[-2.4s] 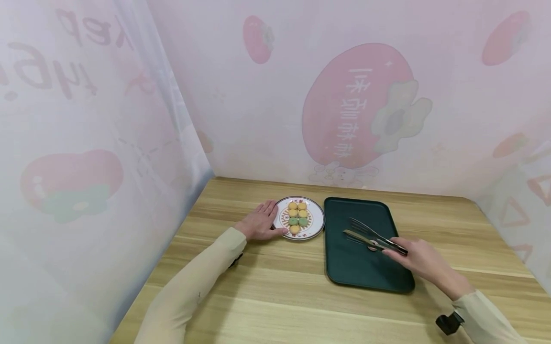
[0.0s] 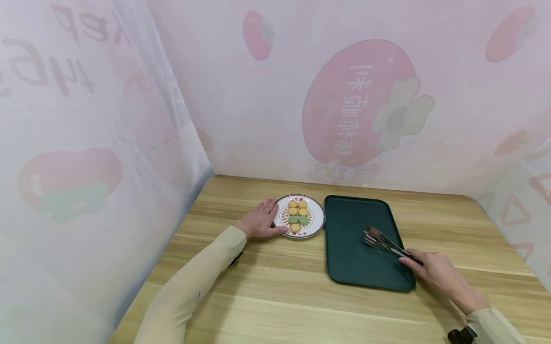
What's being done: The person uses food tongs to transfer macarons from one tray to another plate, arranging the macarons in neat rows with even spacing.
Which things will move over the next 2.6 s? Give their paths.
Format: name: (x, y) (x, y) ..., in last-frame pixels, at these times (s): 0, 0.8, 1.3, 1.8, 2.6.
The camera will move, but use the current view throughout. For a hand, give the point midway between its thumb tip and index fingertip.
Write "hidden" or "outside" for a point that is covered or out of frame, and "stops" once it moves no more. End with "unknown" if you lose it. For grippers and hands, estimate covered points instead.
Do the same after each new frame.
metal food tongs: (389, 246) (378, 237) (360, 229) (346, 226) (328, 229)
pink macaron: (370, 237) (360, 229) (342, 223) (328, 220) (309, 224)
right hand: (393, 255) (382, 246) (365, 238) (349, 236) (332, 239)

